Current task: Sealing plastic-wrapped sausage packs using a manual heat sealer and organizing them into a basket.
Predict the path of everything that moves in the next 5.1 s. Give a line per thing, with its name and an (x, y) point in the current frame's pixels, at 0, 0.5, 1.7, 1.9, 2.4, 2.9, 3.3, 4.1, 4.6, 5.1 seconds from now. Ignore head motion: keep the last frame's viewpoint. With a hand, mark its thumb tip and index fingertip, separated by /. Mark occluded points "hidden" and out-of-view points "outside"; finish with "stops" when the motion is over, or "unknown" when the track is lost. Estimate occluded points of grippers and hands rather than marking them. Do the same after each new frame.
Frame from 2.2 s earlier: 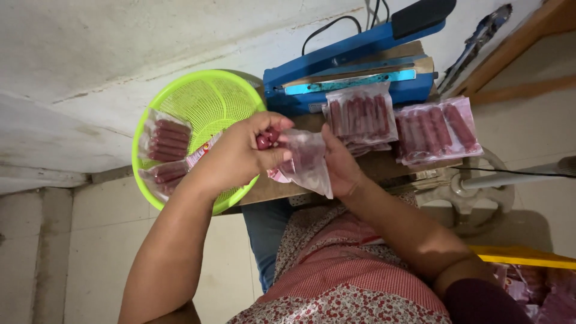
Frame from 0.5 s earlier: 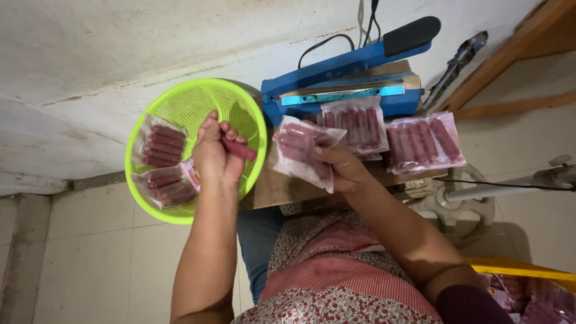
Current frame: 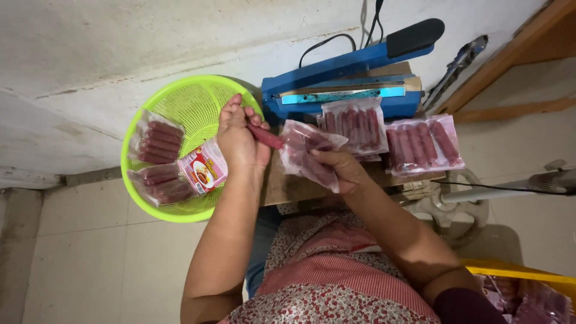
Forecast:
clear plastic sausage pack: (311, 155) (320, 151) (314, 159) (317, 157) (346, 162) (354, 114) (355, 107) (352, 117) (353, 106) (353, 106)
blue heat sealer lever with black grip: (357, 60) (357, 60) (357, 60) (357, 60) (357, 60) (357, 60) (357, 60) (340, 59) (354, 60) (343, 79)
left hand: (234, 107)/(237, 98) (297, 139)/(294, 110) (294, 146)/(293, 142) (286, 141)/(276, 123) (322, 143)/(318, 140) (325, 93)/(322, 96) (332, 96)/(320, 98) (432, 15)/(428, 4) (336, 130)/(337, 126) (342, 178)/(344, 174)
right hand: (313, 153)/(304, 138) (343, 127)/(308, 118) (334, 139)/(326, 135) (339, 128)/(344, 146) (376, 142)/(376, 138) (375, 82)/(374, 78) (378, 81)/(383, 82) (338, 130)/(345, 100) (416, 2)/outside (412, 46)/(402, 21)

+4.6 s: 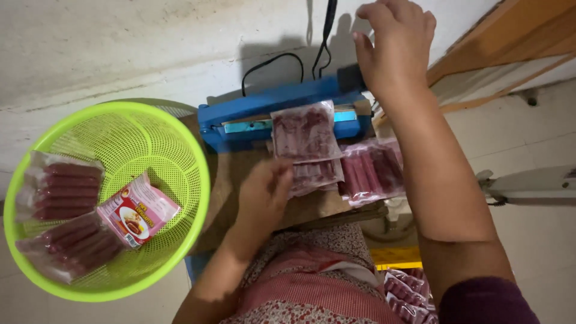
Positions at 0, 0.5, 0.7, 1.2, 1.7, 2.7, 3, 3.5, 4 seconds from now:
clear plastic sausage pack: (305, 132) (305, 132) (305, 132) (305, 132) (305, 131) (234, 192) (227, 200) stops
sausage pack with pink label: (138, 211) (138, 211) (138, 211) (138, 211) (138, 211) (159, 209) (143, 198) (212, 212) (260, 159)
blue heat sealer lever with black grip: (301, 94) (291, 107) (290, 107) (290, 104) (303, 91) stops
left hand: (288, 174)/(289, 165) (298, 218)/(300, 211) (300, 229)/(303, 224) (270, 254)/(274, 247) (256, 263)/(259, 254) (154, 203)/(149, 186) (142, 203)/(132, 189) (185, 222)/(180, 190) (190, 183)/(222, 149)
right hand: (361, 32)/(362, 15) (359, 69)/(347, 43) (359, 66)/(350, 41) (351, 70)/(381, 52) (323, 121)/(364, 90) (249, 182)/(253, 135) (221, 199)/(222, 152) (235, 199)/(209, 195) (271, 169)/(273, 126)

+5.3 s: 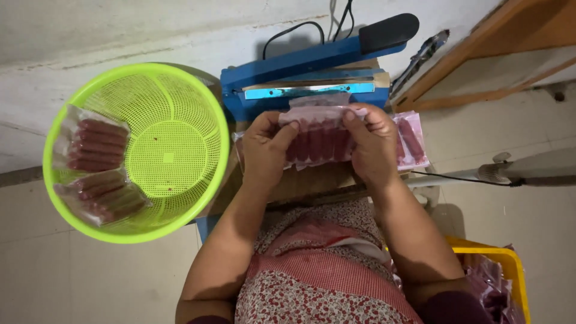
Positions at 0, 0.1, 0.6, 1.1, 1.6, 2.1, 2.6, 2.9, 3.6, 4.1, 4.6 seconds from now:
sausage pack with pink label: (320, 135) (324, 138) (322, 115) (322, 100) (318, 101) (318, 101) (318, 101) (318, 101) (318, 101) (320, 101) (310, 108)
clear plastic sausage pack: (93, 142) (93, 142) (93, 142) (93, 142) (93, 142) (93, 142) (93, 142) (93, 142) (100, 132) (108, 133) (113, 127)
blue heat sealer lever with black grip: (324, 56) (324, 56) (324, 56) (324, 56) (324, 56) (313, 68) (309, 73) (314, 70) (323, 53) stops
left hand: (297, 125)/(294, 119) (298, 124)/(295, 122) (296, 85)/(292, 93) (301, 92)/(284, 87) (287, 102)/(283, 98) (289, 155)/(285, 147) (271, 174)/(271, 164) (175, 169)/(169, 151) (77, 124)/(59, 118) (78, 122)/(67, 122) (87, 124)/(78, 114)
right hand: (350, 111)/(350, 108) (355, 113)/(355, 111) (344, 82)/(349, 83) (345, 70)/(352, 79) (421, 38)/(429, 23) (380, 22)/(378, 9) (386, 46)/(365, 18) (394, 37)/(373, 21) (376, 80)/(378, 77) (335, 94)/(349, 94) (327, 102)/(335, 102)

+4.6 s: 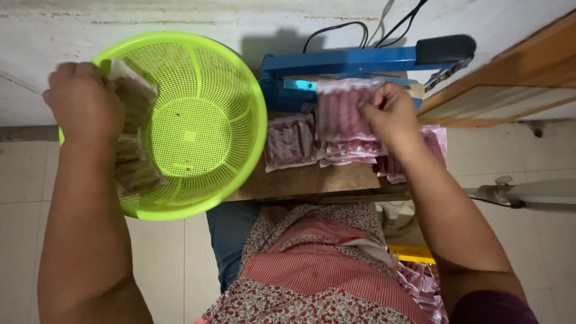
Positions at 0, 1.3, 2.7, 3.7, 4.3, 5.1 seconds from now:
sausage pack with pink label: (348, 109) hidden (288, 134) stops
clear plastic sausage pack: (131, 97) (355, 131) (356, 99) (354, 107) (354, 107) (353, 100)
blue heat sealer lever with black grip: (373, 60) (373, 60) (373, 60) (352, 70) (349, 72) (375, 56)
left hand: (104, 89)/(96, 77) (329, 115)/(333, 112) (324, 87)/(323, 89) (330, 165)/(331, 162) (324, 187)/(324, 184) (264, 207)/(267, 203)
right hand: (364, 106)/(376, 106) (382, 121)/(379, 116) (409, 78)/(411, 78) (424, 55)/(417, 37) (427, 47)/(415, 35) (369, 99)/(398, 81)

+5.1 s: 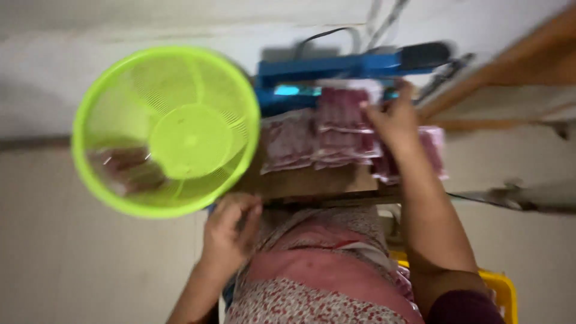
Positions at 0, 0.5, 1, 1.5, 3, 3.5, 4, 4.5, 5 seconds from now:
clear plastic sausage pack: (347, 105) (339, 115) (292, 137) stops
clear plastic sausage pack: (127, 168) (132, 169) (141, 168) (235, 165) (342, 118) (347, 107) stops
blue heat sealer lever with black grip: (358, 65) (358, 65) (358, 65) (358, 65) (358, 65) (358, 65) (375, 56) (346, 79) (345, 80)
left hand: (255, 209)/(258, 204) (97, 172)/(80, 160) (112, 157)/(100, 158) (202, 154)/(210, 154) (318, 86)/(320, 106) (328, 96)/(320, 96) (314, 171)/(313, 165) (310, 185)/(312, 178) (294, 191)/(295, 184)
right hand: (364, 104)/(393, 85) (357, 102)/(372, 97) (312, 127)/(318, 109) (274, 191)/(265, 120) (368, 88)/(366, 93) (381, 79)/(382, 90) (453, 18)/(464, 10) (413, 57)/(410, 39) (415, 55)/(409, 42)

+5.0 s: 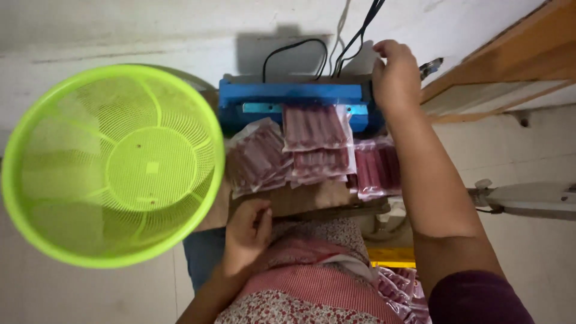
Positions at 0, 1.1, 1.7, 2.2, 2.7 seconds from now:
clear plastic sausage pack: (258, 154) (258, 149) (255, 151) (272, 217) (316, 141)
clear plastic sausage pack: (316, 127) (316, 134) (318, 154) (344, 175) (344, 175)
blue heat sealer lever with black grip: (311, 92) (326, 73) stops
left hand: (266, 212)/(267, 204) (260, 157)/(234, 154) (262, 151)/(253, 152) (269, 228)/(256, 203) (309, 149)/(295, 133)
right hand: (383, 62)/(376, 48) (330, 125)/(344, 112) (329, 133)/(336, 120) (395, 154)/(416, 134) (378, 164)/(390, 151)

